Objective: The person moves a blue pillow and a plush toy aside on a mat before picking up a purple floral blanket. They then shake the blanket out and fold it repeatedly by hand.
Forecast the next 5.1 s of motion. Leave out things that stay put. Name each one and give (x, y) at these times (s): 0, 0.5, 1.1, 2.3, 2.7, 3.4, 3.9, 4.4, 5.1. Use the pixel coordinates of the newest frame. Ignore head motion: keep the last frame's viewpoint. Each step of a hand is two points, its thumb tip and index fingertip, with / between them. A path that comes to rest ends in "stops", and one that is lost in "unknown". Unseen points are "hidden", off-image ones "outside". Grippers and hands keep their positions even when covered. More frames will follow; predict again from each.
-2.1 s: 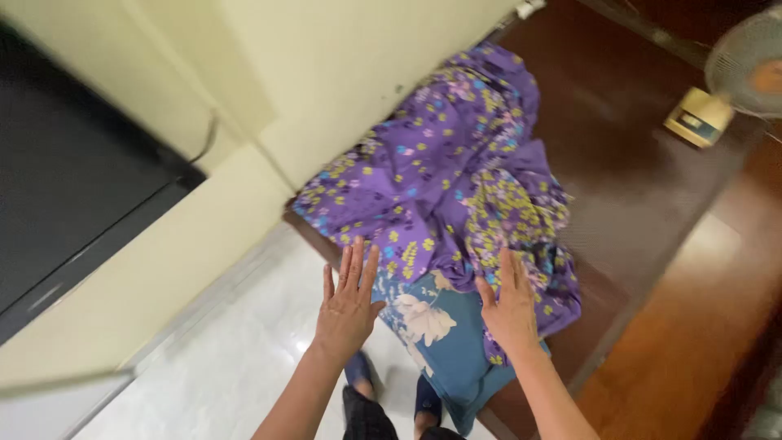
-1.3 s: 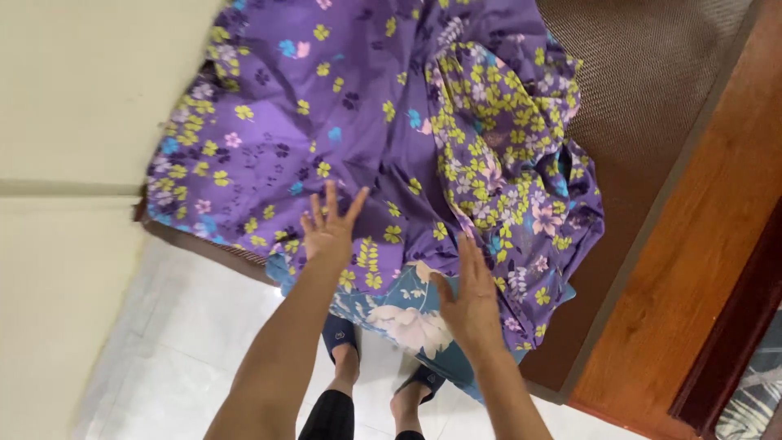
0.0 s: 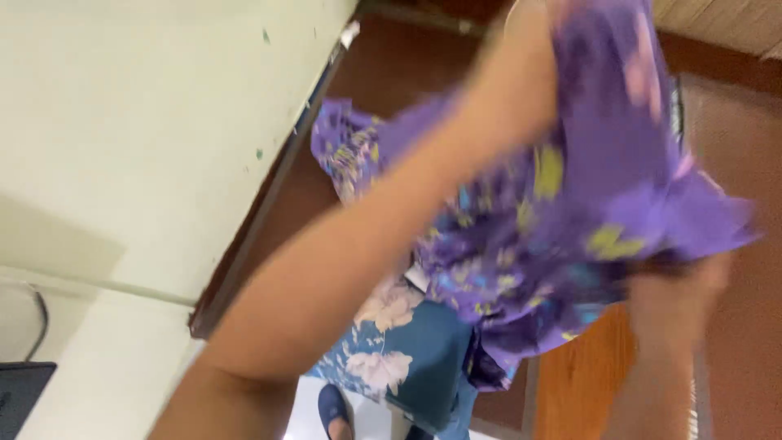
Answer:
purple floral blanket: (550, 208) (519, 357) outside (615, 260) (639, 201) (479, 268) stops
blue floral pillow: (397, 342) (397, 342) (397, 342) (397, 342) (397, 342) (397, 342) (364, 287) (364, 299) (334, 293)
left hand: (537, 75)/(550, 46) (519, 356)/(532, 279) outside (610, 262)/(605, 224) (449, 258)/(446, 236) (389, 331)/(383, 327) (329, 312)/(314, 331) (338, 326)/(329, 326) (300, 309)/(301, 306)
right hand: (639, 236)/(692, 205) outside/(770, 340) outside (751, 313)/(777, 292) outside (468, 331)/(478, 324) (427, 316)/(460, 324) (441, 342)/(459, 340) (420, 346)/(433, 358)

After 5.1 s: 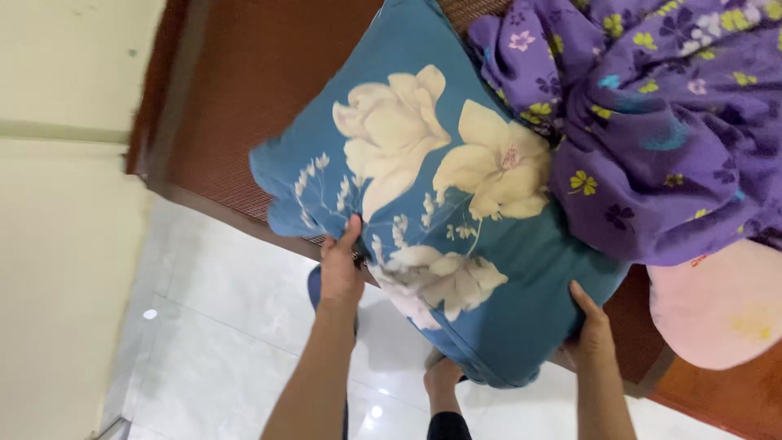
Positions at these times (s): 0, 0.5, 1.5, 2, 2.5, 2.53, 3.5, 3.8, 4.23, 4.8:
purple floral blanket: (648, 122) (648, 122) (648, 122) (648, 122) (648, 122) (648, 122) outside outside outside hidden
blue floral pillow: (434, 196) (350, 134) (337, 136) (348, 153) (320, 143) (320, 140) (277, 170) stops
left hand: (352, 221)/(348, 211) (219, 176)/(226, 174) (193, 188)/(224, 188) (399, 216)/(363, 159) (468, 253)/(424, 188) (475, 254)/(431, 188) outside unknown
right hand: (573, 281)/(571, 288) (463, 202)/(501, 182) (488, 184)/(499, 160) (495, 207)/(506, 197) (534, 222)/(554, 211) (547, 221)/(572, 206) outside unknown

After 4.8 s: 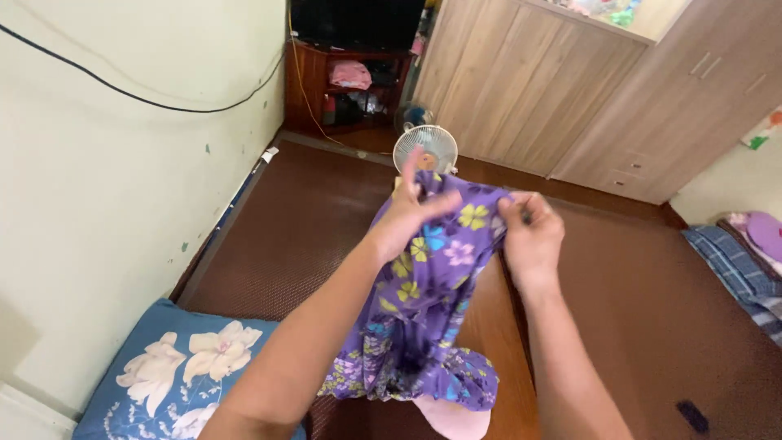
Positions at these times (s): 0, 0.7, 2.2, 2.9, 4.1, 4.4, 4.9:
purple floral blanket: (422, 299) (432, 317) (414, 302) (423, 318) (394, 325) (410, 323) (303, 311)
left hand: (443, 193)/(407, 156) (442, 192)/(441, 200) (416, 116)/(425, 105) (450, 212)/(455, 198) (458, 247)/(452, 197) (448, 205)/(463, 185) (130, 183)/(155, 189)
right hand: (504, 204)/(504, 207) (508, 245)/(531, 227) (485, 260)/(486, 238) (497, 223)/(494, 201) (470, 200)/(465, 184) (472, 259)/(482, 241) (509, 318)/(506, 303)

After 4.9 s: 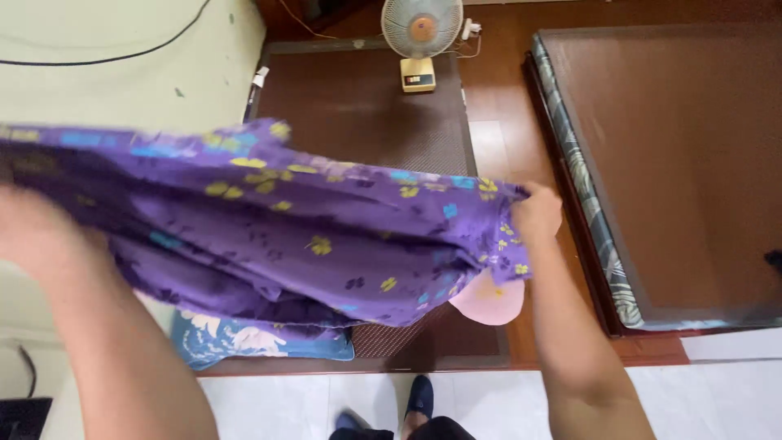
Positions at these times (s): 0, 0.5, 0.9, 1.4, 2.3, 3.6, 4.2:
purple floral blanket: (305, 232) (365, 264) (457, 294) (617, 318) (549, 286) (579, 250) (594, 234)
left hand: (12, 151)/(49, 150) (165, 234)/(169, 224) (325, 217)/(320, 198) (672, 139)/(694, 107) (558, 149)/(558, 124) (545, 195)/(536, 164) (482, 203)/(470, 192)
right hand: (520, 199)/(517, 183) (509, 136)/(510, 127) (626, 140)/(617, 131) (576, 198)/(569, 138) (568, 167)/(554, 142) (710, 86)/(700, 93) outside

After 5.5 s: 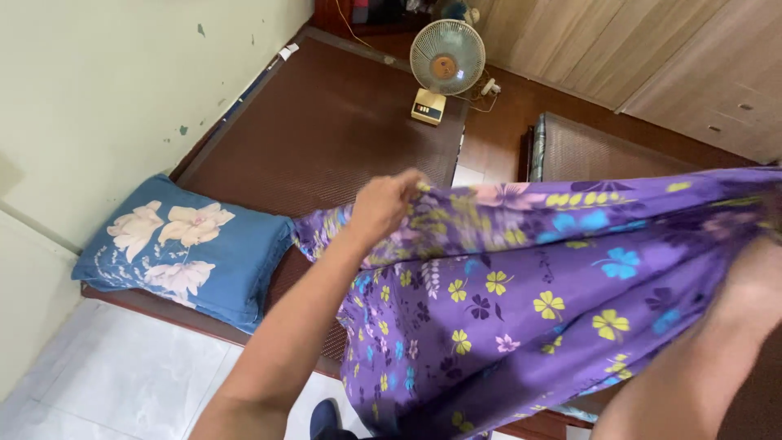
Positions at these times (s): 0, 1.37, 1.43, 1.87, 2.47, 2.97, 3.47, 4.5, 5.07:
purple floral blanket: (501, 299) (434, 316) (421, 323) (446, 284) (445, 314) (346, 298) (345, 298) (386, 323) (396, 320)
left hand: (415, 193)/(425, 180) (480, 188)/(473, 178) (488, 203)/(486, 189) (374, 202)/(382, 188) (278, 190)/(271, 180) (260, 101)/(284, 101) (297, 129)/(306, 105) (355, 185)/(361, 169) (361, 161)/(370, 161)

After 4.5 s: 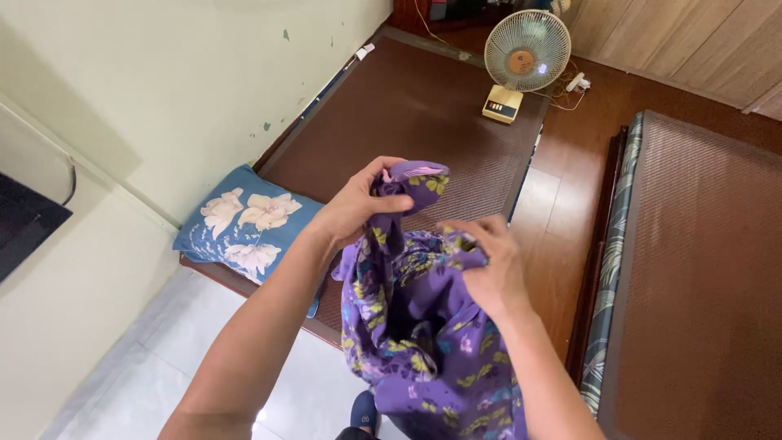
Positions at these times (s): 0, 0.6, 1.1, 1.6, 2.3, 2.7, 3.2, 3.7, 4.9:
purple floral blanket: (422, 324) (432, 322) (441, 321) (442, 332) (480, 295) (431, 315) (422, 318) (450, 302) (377, 322)
left hand: (402, 186)/(409, 170) (411, 162)/(420, 163) (500, 200)/(518, 202) (507, 238)/(526, 238) (393, 195)/(391, 189) (445, 192)/(439, 181) (435, 217)/(438, 208) (473, 279)/(465, 275) (399, 259)/(402, 253)
right hand: (458, 252)/(447, 223) (458, 230)/(457, 219) (515, 216)/(517, 207) (513, 239)/(529, 210) (692, 138)/(709, 145) (489, 182)/(502, 166) (477, 202)/(483, 191) (600, 146)/(606, 135) (481, 207)/(476, 197)

